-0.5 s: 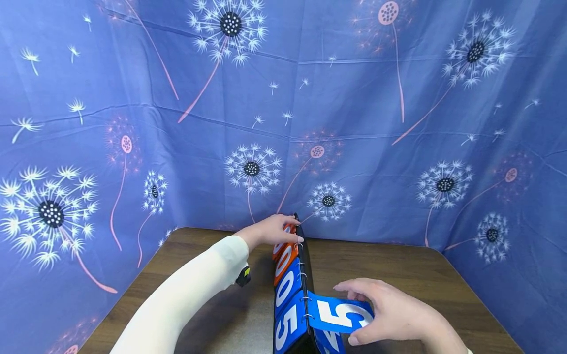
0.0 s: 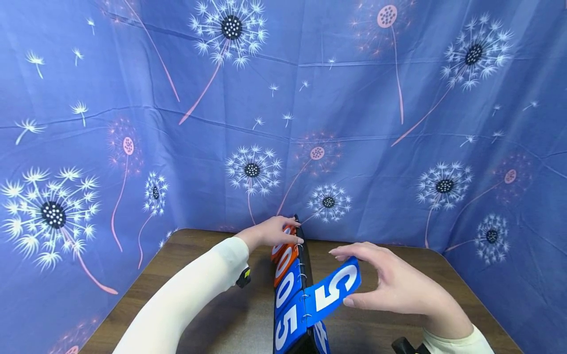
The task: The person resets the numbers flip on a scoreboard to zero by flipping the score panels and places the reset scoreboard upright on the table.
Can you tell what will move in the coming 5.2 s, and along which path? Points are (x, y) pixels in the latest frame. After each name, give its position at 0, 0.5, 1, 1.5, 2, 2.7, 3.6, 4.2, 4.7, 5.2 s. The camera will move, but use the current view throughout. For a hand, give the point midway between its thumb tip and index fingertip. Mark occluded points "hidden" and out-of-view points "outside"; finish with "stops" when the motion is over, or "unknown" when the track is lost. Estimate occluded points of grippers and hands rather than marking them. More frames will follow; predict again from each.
flip scoreboard with orange and blue number cards: (292, 290) (293, 292) (291, 279) (292, 276) (293, 291) stops
right hand: (344, 278) (280, 278) (279, 334) (287, 329) (325, 327) (323, 336) (334, 332) (345, 317) (360, 283) (317, 276)

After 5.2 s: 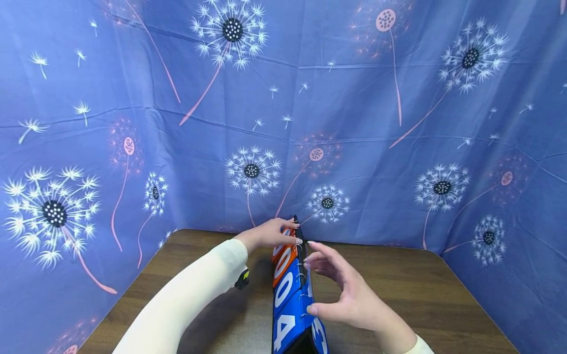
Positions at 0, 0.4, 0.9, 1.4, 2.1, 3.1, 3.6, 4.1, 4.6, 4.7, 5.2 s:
right hand: (316, 276) (281, 321) (286, 345) (306, 314) (316, 327) (341, 319) (345, 289) (318, 325) (319, 325) (322, 323) (341, 296)

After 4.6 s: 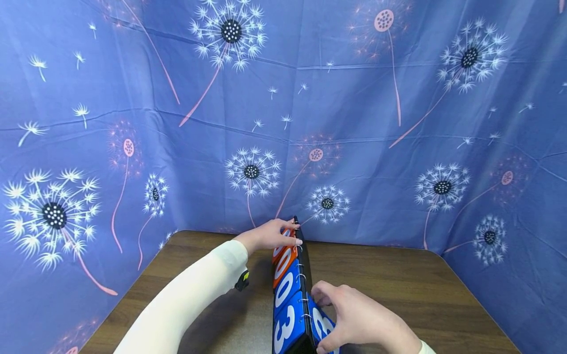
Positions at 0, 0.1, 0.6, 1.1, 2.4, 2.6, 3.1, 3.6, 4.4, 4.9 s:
flip scoreboard with orange and blue number cards: (292, 292) (292, 292) (291, 292) (290, 292) (288, 273) (289, 277) (289, 291) stops
right hand: (319, 325) (322, 323) (340, 296) (319, 285) (273, 339) (283, 347) (300, 315) (321, 330) (329, 332) (353, 311)

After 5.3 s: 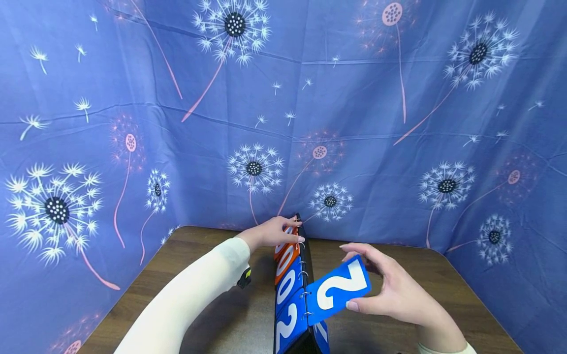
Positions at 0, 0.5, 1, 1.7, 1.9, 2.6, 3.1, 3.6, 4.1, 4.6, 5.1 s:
flip scoreboard with orange and blue number cards: (294, 289) (295, 291) (292, 278) (294, 289) (294, 290) (294, 290) (294, 289) (294, 290) (293, 290) (292, 279) (293, 280)
right hand: (350, 277) (286, 294) (290, 338) (311, 318) (321, 327) (329, 337) (356, 301) (338, 266) (285, 310) (284, 341) (281, 346)

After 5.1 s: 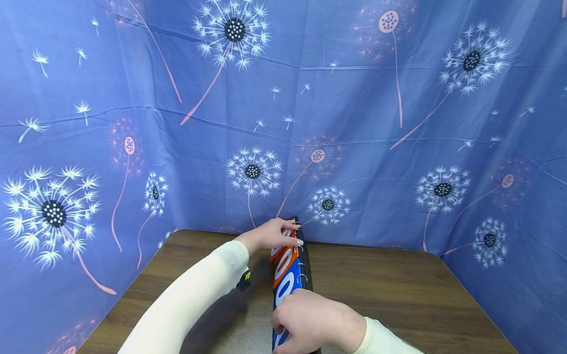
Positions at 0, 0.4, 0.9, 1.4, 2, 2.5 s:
left hand: (308, 236) (303, 219) (308, 227) (279, 226) (247, 246) unknown
right hand: (280, 350) (302, 336) (317, 336) (358, 321) (373, 276) unknown

